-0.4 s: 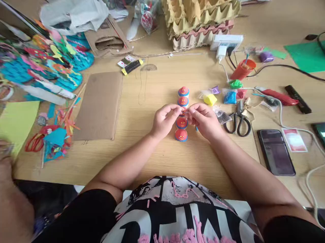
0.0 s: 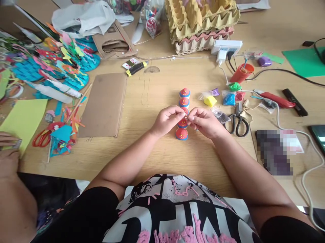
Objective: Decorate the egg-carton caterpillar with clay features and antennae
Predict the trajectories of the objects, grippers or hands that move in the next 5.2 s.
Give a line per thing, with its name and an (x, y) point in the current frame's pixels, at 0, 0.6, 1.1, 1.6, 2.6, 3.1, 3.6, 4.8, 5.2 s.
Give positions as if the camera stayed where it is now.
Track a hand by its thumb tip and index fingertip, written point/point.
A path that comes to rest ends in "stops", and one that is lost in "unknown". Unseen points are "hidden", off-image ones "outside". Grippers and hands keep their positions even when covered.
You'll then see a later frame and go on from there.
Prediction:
thin black clay strip: (186, 117) (183, 130) stops
left hand: (186, 113)/(184, 118) (183, 131)/(180, 130) (182, 131)/(179, 131) (184, 132)/(180, 131) (184, 131)/(179, 132) (183, 131)/(179, 132) (182, 131)/(179, 130) stops
right hand: (189, 117)/(190, 119) (183, 132)/(186, 132) (182, 133)/(187, 132) (183, 133)/(185, 133) (182, 133)/(186, 133) (181, 133)/(187, 132) (181, 133)/(187, 131) (181, 132)/(185, 129) (181, 132)/(183, 130)

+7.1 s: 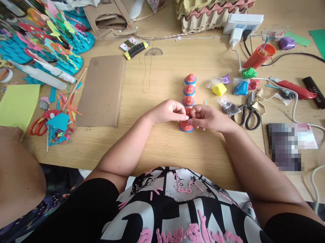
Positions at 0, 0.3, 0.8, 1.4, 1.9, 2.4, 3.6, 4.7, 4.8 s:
bag of black clay: (230, 107) (230, 107) (230, 107) (230, 107) (230, 107) (233, 98) (222, 91) (216, 106) (216, 106)
left hand: (189, 120)/(182, 119) (189, 126)/(181, 123) (191, 121)/(181, 120) (186, 92)/(175, 106) (181, 90)/(181, 90) (182, 90)/(181, 92) (176, 86)/(175, 88) (177, 89)/(178, 90) (178, 89)/(178, 90)
right hand: (186, 123)/(196, 119) (185, 123)/(195, 118) (195, 105)/(200, 108) (278, 73)/(269, 82) (223, 105)/(234, 97) (223, 103)/(238, 99) (215, 90)/(215, 87) (237, 91)/(248, 84) (241, 91)/(251, 82)

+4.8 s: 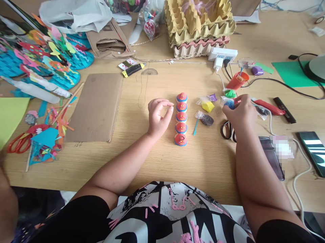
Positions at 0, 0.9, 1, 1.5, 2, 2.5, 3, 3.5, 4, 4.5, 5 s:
bag of blue clay: (229, 104) (195, 113) (195, 114) (195, 114) (195, 113) (192, 116) (191, 116) (191, 117) (191, 115) (193, 116) (195, 117)
left hand: (171, 106)/(172, 107) (182, 114)/(181, 113) (183, 115)/(183, 114) (186, 117)/(184, 117) (188, 120)/(185, 121) (189, 122)/(185, 124) (190, 124)/(188, 125) (188, 122)/(187, 125) (188, 120)/(185, 123) (185, 119)/(186, 121) (183, 117)/(183, 121)
right hand: (225, 108)/(233, 101) (197, 118)/(190, 103) (198, 119)/(189, 104) (197, 119)/(189, 106) (195, 121)/(193, 123) (185, 123)/(190, 125) (190, 124)/(193, 127) (187, 126)/(192, 127) (188, 123)/(190, 126) (188, 123)/(188, 124) (192, 123)/(192, 126)

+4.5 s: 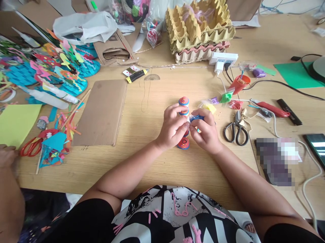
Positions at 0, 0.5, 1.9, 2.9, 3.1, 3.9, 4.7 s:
left hand: (187, 123)/(188, 125) (185, 121)/(185, 125) (187, 121)/(188, 119) (183, 116)/(182, 116) (179, 111)/(182, 112) (184, 117)/(186, 114) (187, 118)/(188, 118)
right hand: (190, 126)/(190, 128) (194, 126)/(194, 129) (191, 127)/(194, 122) (191, 124)/(196, 119) (194, 121)/(201, 116) (190, 125)/(197, 121) (190, 127)/(196, 123)

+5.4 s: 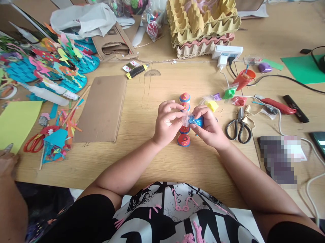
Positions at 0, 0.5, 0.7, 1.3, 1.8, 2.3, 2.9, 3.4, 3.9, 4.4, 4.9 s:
bag of blue clay: (196, 121) (200, 115) (197, 117) (198, 120) (225, 113) (227, 118) stops
small piece of blue clay: (185, 111) (181, 105) (179, 102) (184, 105) (187, 108) (191, 112) (194, 115) (194, 114) hidden hidden hidden
left hand: (187, 116)/(187, 118) (186, 113)/(182, 105) (191, 117)/(181, 101) (193, 119)/(185, 106) (180, 107)/(185, 109) (172, 104)/(191, 112) (173, 107)/(194, 114) (174, 106)/(195, 114) (171, 103)/(196, 113) (171, 101)/(199, 112) (183, 110)/(190, 110)
right hand: (190, 125)/(196, 120) (198, 117)/(199, 113) (192, 120)/(196, 110) (194, 117)/(195, 120) (214, 105)/(220, 113) (191, 118)/(194, 107) (192, 117)/(192, 113) (197, 115)/(191, 112) (190, 122)/(187, 105) (191, 120)/(188, 105) (200, 110)/(189, 113)

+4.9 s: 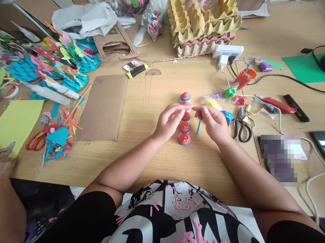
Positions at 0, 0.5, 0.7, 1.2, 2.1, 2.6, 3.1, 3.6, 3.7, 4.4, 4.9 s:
red and blue egg-carton caterpillar: (185, 117) (185, 117) (185, 117) (185, 117) (185, 113) (192, 102) stops
thin black clay strip: (185, 138) (185, 138) (185, 138) (185, 138) (190, 133) (196, 125) (199, 128) stops
left hand: (184, 109)/(191, 109) (192, 118)/(192, 117) (187, 111)/(185, 112) (178, 106)/(173, 118) (178, 106)/(175, 116) (187, 109)/(181, 112) (184, 109)/(180, 115) (188, 116)/(183, 117) (188, 115)/(183, 116) (188, 115)/(183, 111) (188, 113)/(186, 118)
right hand: (201, 109)/(190, 112) (194, 116)/(195, 130) (204, 106)/(197, 121) (197, 107)/(199, 120) (190, 116)/(196, 116) (197, 110)/(202, 113) (198, 111)/(200, 112) (197, 110)/(200, 112) (197, 110)/(200, 112) (198, 112)/(199, 112) (198, 112)/(199, 111)

